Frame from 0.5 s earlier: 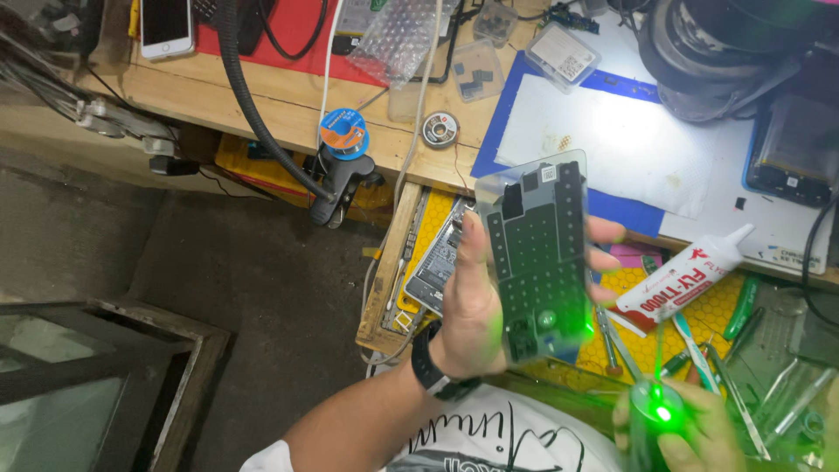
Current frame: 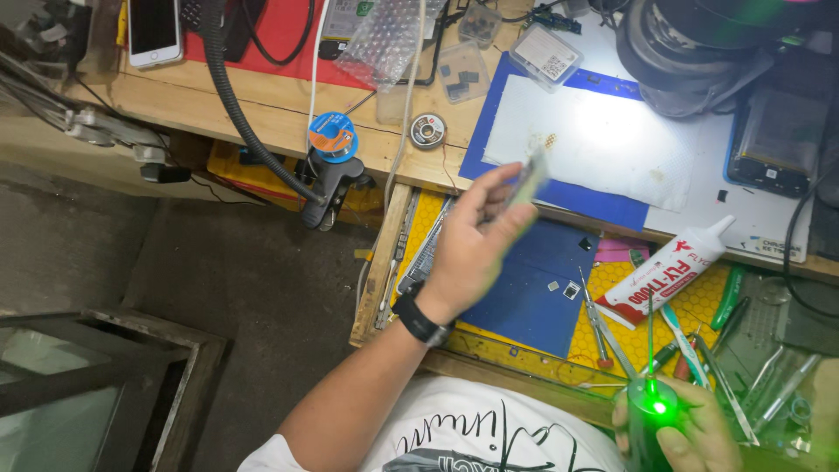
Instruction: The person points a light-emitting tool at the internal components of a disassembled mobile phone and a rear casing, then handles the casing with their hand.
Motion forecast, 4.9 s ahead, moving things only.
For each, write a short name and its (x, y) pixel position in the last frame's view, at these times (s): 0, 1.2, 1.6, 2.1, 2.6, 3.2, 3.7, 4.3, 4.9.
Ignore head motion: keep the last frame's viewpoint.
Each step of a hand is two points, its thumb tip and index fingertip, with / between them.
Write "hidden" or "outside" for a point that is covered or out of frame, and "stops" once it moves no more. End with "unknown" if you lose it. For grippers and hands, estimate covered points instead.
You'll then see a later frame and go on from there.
translucent phone back cover: (527, 184) (509, 230) (510, 230) (510, 230) (505, 228) (501, 226) (504, 227) stops
rotary tool with green light: (653, 420) (577, 388) stops
left hand: (526, 212)/(520, 172) (457, 172)/(549, 184) (459, 172)/(550, 185) (458, 174)/(551, 185) (450, 175)/(541, 178) (443, 176)/(536, 175) (446, 177)/(539, 176) (452, 178)/(545, 180) (453, 178)/(546, 180)
right hand: (667, 430)/(645, 381) (575, 398)/(577, 365) stops

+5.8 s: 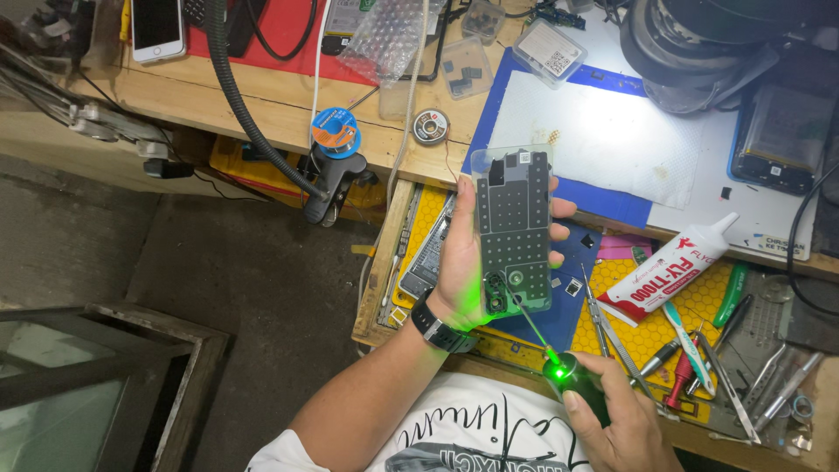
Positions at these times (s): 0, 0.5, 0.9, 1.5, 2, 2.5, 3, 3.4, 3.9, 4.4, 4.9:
translucent phone back cover: (514, 229) (498, 216) (471, 209) (473, 209) (474, 210) (478, 210) (467, 203) (464, 200) (461, 209) (472, 218) (477, 219)
rotary tool with green light: (574, 383) (575, 381) (560, 376) (560, 376) (560, 378) (559, 377) (585, 376) (583, 381) (591, 328) (565, 287) (559, 285)
left hand: (457, 177)/(550, 182) (428, 180)/(522, 165) (399, 189)/(491, 154) (396, 190)/(492, 153) (396, 191)/(496, 155) (401, 191)/(502, 156) (390, 181)/(490, 151) (385, 180)/(485, 150) (381, 189)/(484, 157) (395, 206)/(500, 170) (403, 213)/(504, 174)
right hand: (571, 395)/(576, 360) (577, 392)/(580, 355) (563, 388)/(566, 350) (560, 387)/(563, 351) (559, 388)/(562, 351) (558, 391)/(563, 353) (589, 386)/(586, 350) (585, 393)/(586, 355) (547, 329)/(568, 305) (520, 281)/(552, 263) (515, 281)/(545, 266)

